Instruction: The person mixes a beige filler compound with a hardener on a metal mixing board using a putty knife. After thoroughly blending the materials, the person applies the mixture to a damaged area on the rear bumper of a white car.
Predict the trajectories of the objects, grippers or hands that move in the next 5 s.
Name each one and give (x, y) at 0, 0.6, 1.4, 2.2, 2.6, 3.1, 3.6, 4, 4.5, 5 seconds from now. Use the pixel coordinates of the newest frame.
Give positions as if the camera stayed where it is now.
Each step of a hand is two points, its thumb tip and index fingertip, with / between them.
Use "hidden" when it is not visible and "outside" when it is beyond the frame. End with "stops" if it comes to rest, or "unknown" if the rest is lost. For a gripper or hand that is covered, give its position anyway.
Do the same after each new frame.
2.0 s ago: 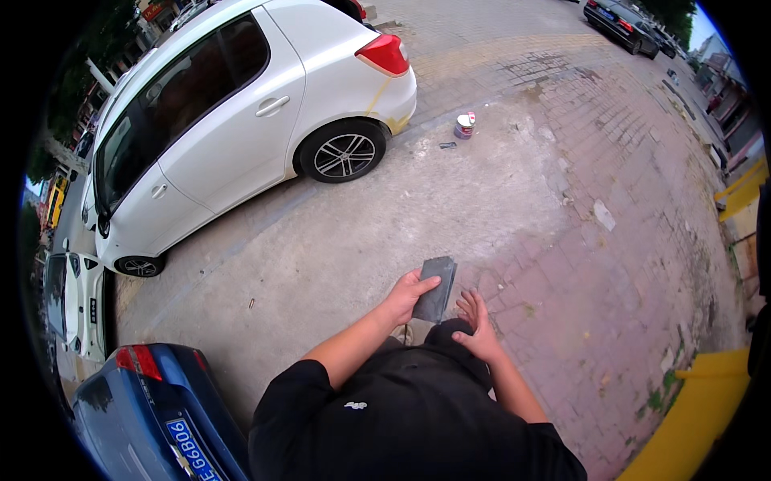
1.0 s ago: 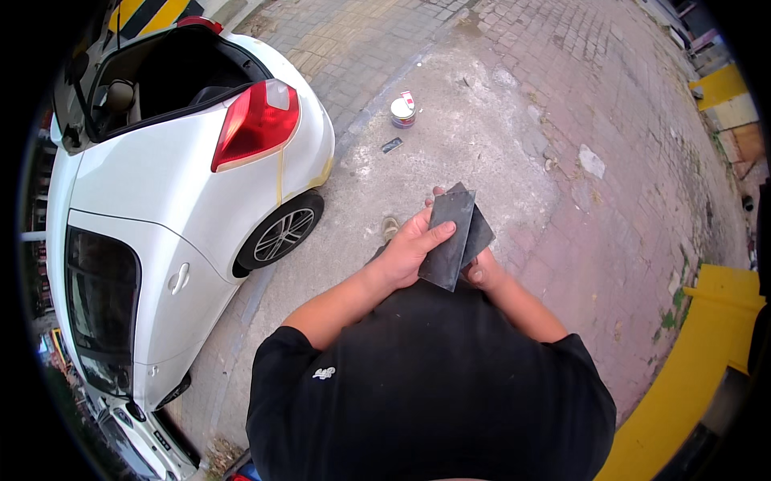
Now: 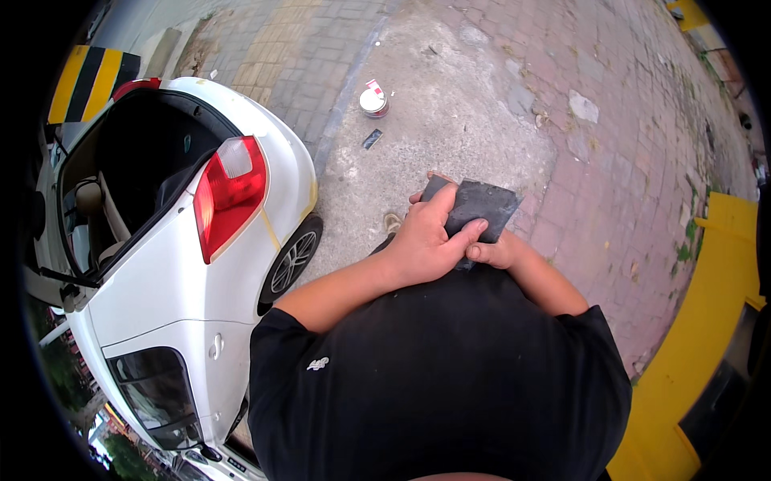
wide gray metal mixing board: (481, 214) (486, 192) (468, 186) (454, 214) (407, 217) (356, 177) (403, 108) (418, 113) (395, 94) (376, 106)
narrow dark metal putty knife: (443, 202) (497, 222) (506, 225) (494, 208) (466, 174) (403, 170) (413, 102) hidden hidden hidden
red and white hardener tube: (376, 89) (376, 89) (376, 89) (376, 89) (376, 89) (376, 89) (376, 89) (376, 89) (376, 84) (402, 103)
left hand: (472, 224)/(469, 203) (484, 201)/(465, 182) (481, 186)/(471, 172) (459, 198)/(456, 184) (410, 201)/(413, 189) (349, 167)/(354, 159) (394, 103)/(397, 107) (391, 107)/(383, 115) (388, 96)/(374, 86) (404, 123)/(404, 112)
right hand: (470, 255)/(440, 202) (545, 194)/(459, 175) (489, 253)/(487, 178) (471, 210)/(472, 173) (450, 161)/(461, 138) (384, 177)/(384, 157) (403, 106)/(399, 100) (414, 115)/(412, 113) (394, 96)/(388, 91) (379, 109)/(370, 103)

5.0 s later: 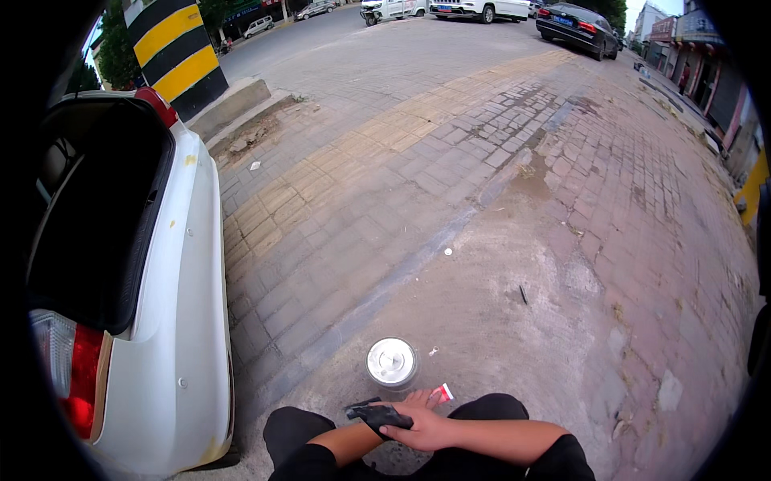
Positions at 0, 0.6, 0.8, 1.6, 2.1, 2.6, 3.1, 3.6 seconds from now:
wide gray metal mixing board: (379, 418) (414, 418) (416, 420) (411, 426) (406, 437) (408, 436) (423, 415) (425, 387)
red and white hardener tube: (441, 394) hidden hidden hidden hidden (409, 409) stops
round metal can lid: (392, 361) (392, 361) (399, 356) (398, 355) (454, 382) (442, 405) (431, 426) (431, 426)
left hand: (429, 409)/(439, 394) (410, 368)/(378, 333) (417, 373)/(383, 340) (420, 372)/(391, 336) (463, 398)/(447, 363) (428, 449)/(430, 431) (430, 365)/(434, 362) (418, 388)/(428, 371)
right hand: (382, 430)/(372, 404) (409, 429)/(401, 419) (410, 431)/(403, 422) (406, 438)/(395, 423) (405, 449)/(389, 432) (406, 448)/(392, 426) (415, 425)/(408, 412) (415, 394)/(411, 385)

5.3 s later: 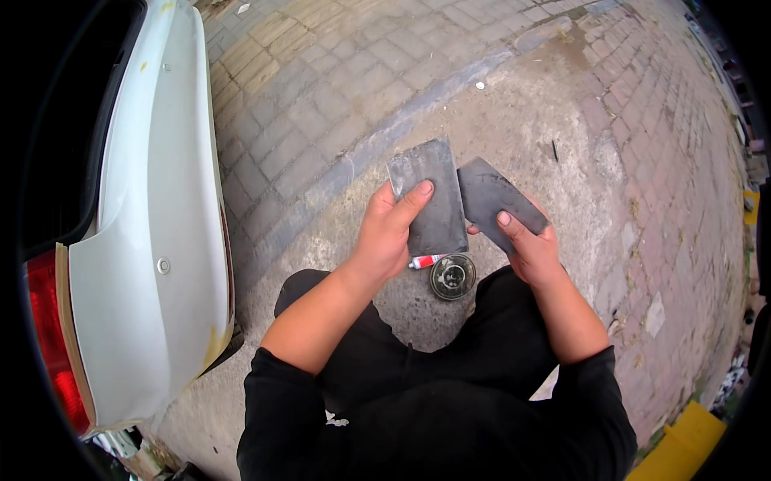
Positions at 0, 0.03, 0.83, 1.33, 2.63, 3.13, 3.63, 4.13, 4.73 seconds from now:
wide gray metal mixing board: (429, 198) (426, 197) (363, 162) (402, 190) (382, 209) (388, 232) (365, 201) (352, 213) (361, 183)
narrow dark metal putty knife: (500, 204) (498, 203) (432, 174) (464, 194) (476, 176) (467, 165) (424, 208) (426, 196) (430, 200)
left hand: (424, 181)/(437, 171) (420, 179)/(432, 168) (354, 145)/(362, 142) (406, 176)/(401, 175) (395, 201)/(393, 200) (398, 222)/(392, 216) (373, 188)/(372, 187) (361, 199)/(360, 200) (364, 170)/(362, 171)
right hand: (502, 214)/(489, 190) (503, 213)/(490, 190) (430, 175)/(431, 176) (466, 192)/(458, 196) (475, 175)/(468, 178) (463, 166)/(461, 165) (422, 215)/(422, 202) (416, 204)/(418, 194) (438, 209)/(424, 199)

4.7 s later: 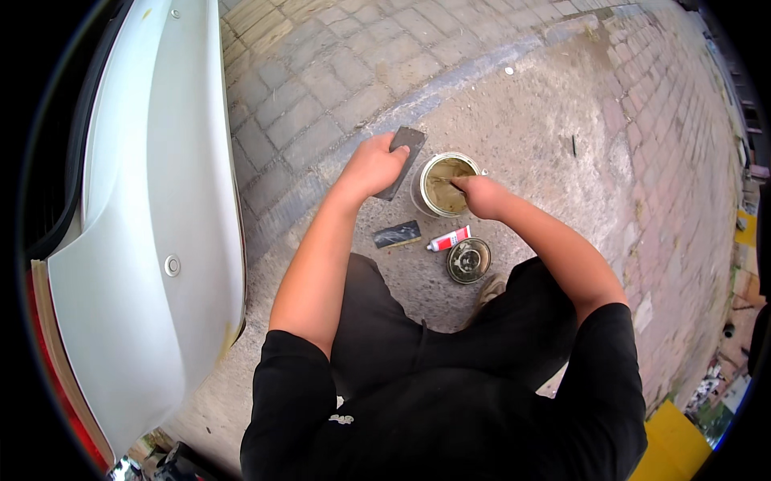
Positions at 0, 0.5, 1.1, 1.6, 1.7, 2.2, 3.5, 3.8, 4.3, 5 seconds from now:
wide gray metal mixing board: (399, 162) (417, 125) (513, 187) (537, 222) (541, 226) (532, 199) (511, 172) (565, 237) (567, 259) (565, 266)
narrow dark metal putty knife: (460, 184) (514, 170) (588, 267) (574, 276) (576, 275) (598, 199) (622, 189) (600, 256) (584, 209) (561, 209)
left hand: (405, 148)/(398, 149) (405, 110)/(413, 109) (483, 175)/(505, 155) (520, 208)/(544, 186) (525, 211)/(548, 190) (503, 185)/(525, 164) (485, 181)/(504, 164) (536, 226)/(556, 222) (541, 250)/(560, 240) (545, 253)/(560, 247)
right hand: (468, 194)/(453, 182) (544, 204)/(530, 170) (585, 269)/(594, 257) (566, 288)/(572, 277) (568, 281)/(573, 267) (615, 218)/(602, 186) (605, 205)/(607, 178) (551, 255)/(565, 211) (540, 239)/(534, 211) (550, 233)/(533, 220)

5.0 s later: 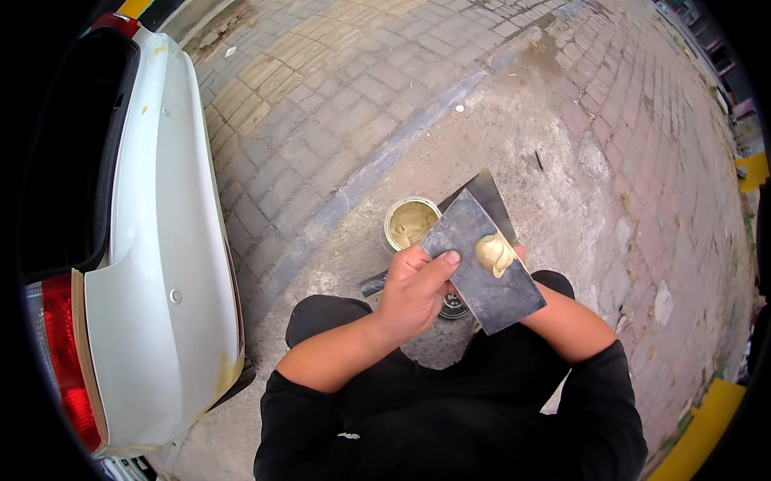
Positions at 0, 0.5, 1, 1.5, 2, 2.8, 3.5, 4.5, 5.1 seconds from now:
wide gray metal mixing board: (481, 262) (473, 249) (464, 242) (472, 253) (469, 252) (447, 233) (487, 271) (470, 247) (449, 234)
narrow dark metal putty knife: (482, 214) (499, 204) (509, 194) (500, 228) (510, 191) (470, 202) (512, 224) (523, 239) (516, 208)
left hand: (453, 253)/(470, 245) (440, 242)/(459, 232) (430, 238)/(452, 227) (445, 242)/(464, 227) (440, 248)/(456, 231) (401, 227)/(419, 218) (449, 250)/(472, 244) (438, 233)/(459, 223) (407, 222)/(433, 200)
right hand: (475, 239)/(457, 232) (464, 239)/(459, 221) (471, 237)/(467, 198) (456, 255)/(443, 238) (475, 246)/(469, 222) (453, 251)/(440, 217) (507, 224)/(481, 217) (481, 229)/(457, 225) (503, 196)/(494, 219)

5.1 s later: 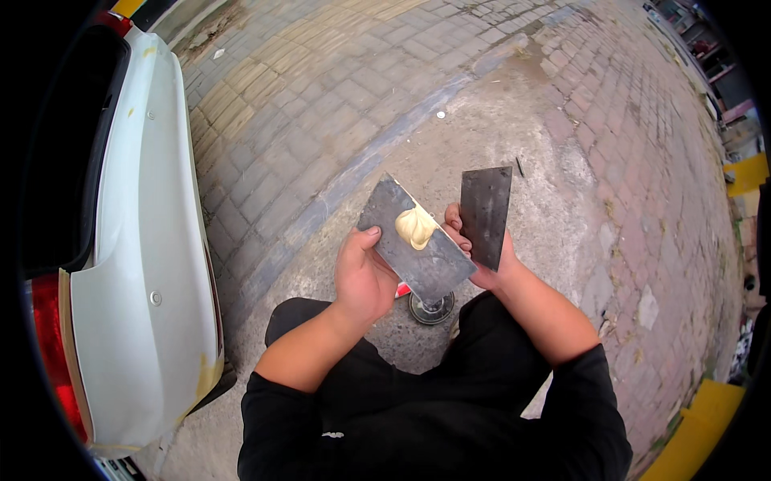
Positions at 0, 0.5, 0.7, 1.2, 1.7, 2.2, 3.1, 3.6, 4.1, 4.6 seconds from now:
wide gray metal mixing board: (414, 242) (407, 195) (430, 191) (450, 186) (454, 189) (436, 185) (425, 186) stops
narrow dark metal putty knife: (484, 215) (455, 177) (473, 166) (492, 164) (488, 171) (473, 164) (464, 165) (463, 165) (465, 165) (459, 166)
round metal can lid: (430, 303) (430, 303) (430, 303) (428, 304) (425, 308) (439, 285) (389, 235) stops
left hand: (371, 230)/(398, 208) (366, 200)/(386, 191) (377, 196)/(403, 195) (421, 329)/(436, 295) (419, 325)/(442, 294) (446, 302)/(459, 266) (398, 266)/(382, 218) stops
right hand: (471, 203)/(462, 227) (464, 199)/(455, 188) (472, 200)/(468, 188) (488, 200)/(488, 182) (485, 202)/(482, 186) (472, 196)/(470, 177) (460, 196)/(459, 179) stops

